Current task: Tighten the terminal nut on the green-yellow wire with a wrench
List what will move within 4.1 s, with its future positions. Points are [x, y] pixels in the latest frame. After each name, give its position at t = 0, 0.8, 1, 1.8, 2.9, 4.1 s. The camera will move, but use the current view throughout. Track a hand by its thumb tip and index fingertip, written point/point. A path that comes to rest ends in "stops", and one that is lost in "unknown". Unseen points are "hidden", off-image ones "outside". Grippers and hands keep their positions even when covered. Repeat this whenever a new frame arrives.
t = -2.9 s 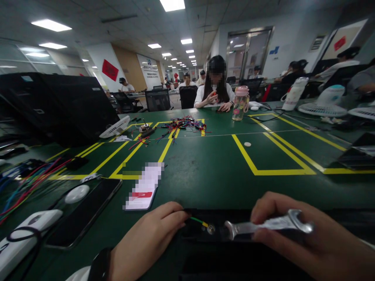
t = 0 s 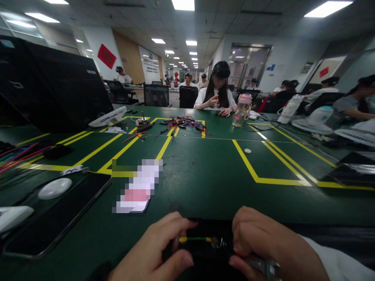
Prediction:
silver open-end wrench: [252, 260] [248, 252] [251, 237] [252, 248] [243, 230] hidden
left hand: [193, 253]/[199, 225] [188, 232]/[197, 224] [188, 233]/[196, 224] [194, 253]/[199, 233] [192, 253]/[197, 238] [181, 250]/[179, 257]
right hand: [239, 250]/[248, 263] [245, 247]/[245, 254] [244, 242]/[242, 244] [224, 230]/[233, 232] [241, 239]/[237, 237] unknown

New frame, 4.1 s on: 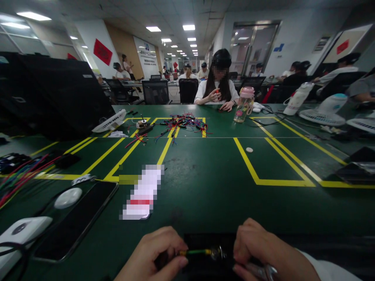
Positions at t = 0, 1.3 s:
left hand: [182, 257]/[179, 264] [179, 254]/[186, 258]

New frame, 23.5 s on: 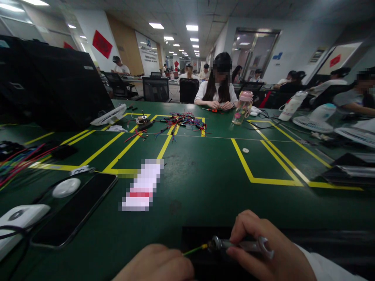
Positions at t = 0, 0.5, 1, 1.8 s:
silver open-end wrench: [243, 246] [240, 246] [239, 240] [235, 244]

